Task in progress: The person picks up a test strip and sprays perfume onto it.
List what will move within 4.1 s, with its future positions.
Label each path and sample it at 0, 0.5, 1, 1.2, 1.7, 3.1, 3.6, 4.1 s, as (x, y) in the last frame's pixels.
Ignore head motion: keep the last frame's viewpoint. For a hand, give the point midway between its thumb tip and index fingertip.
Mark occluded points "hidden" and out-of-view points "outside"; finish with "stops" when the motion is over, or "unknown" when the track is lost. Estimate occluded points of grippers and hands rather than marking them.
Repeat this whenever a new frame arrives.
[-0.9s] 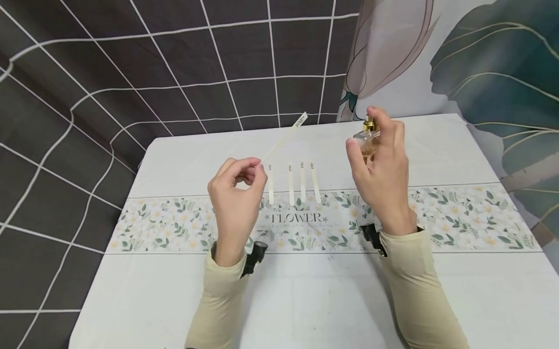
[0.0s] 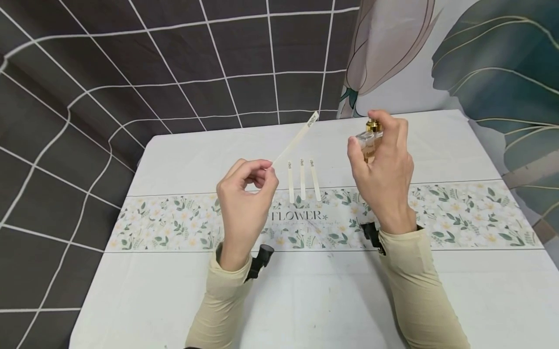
glass perfume bottle with gold sprayer: (370, 141) (377, 136) (382, 134) (382, 135) (381, 135) (386, 135) stops
right hand: (368, 123) (376, 118) (380, 118) (380, 118) (379, 118) (383, 116) stops

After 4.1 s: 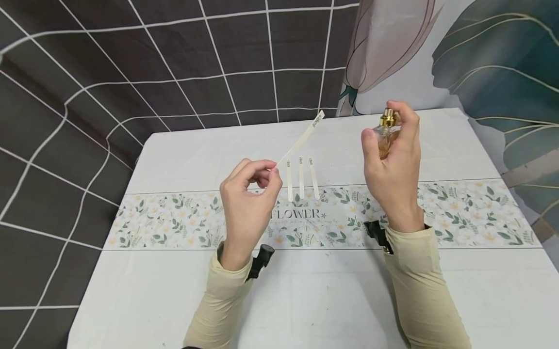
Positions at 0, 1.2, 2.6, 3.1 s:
glass perfume bottle with gold sprayer: (386, 134) (382, 136) (375, 154) (366, 166)
right hand: (384, 114) (380, 117) (375, 137) (363, 151)

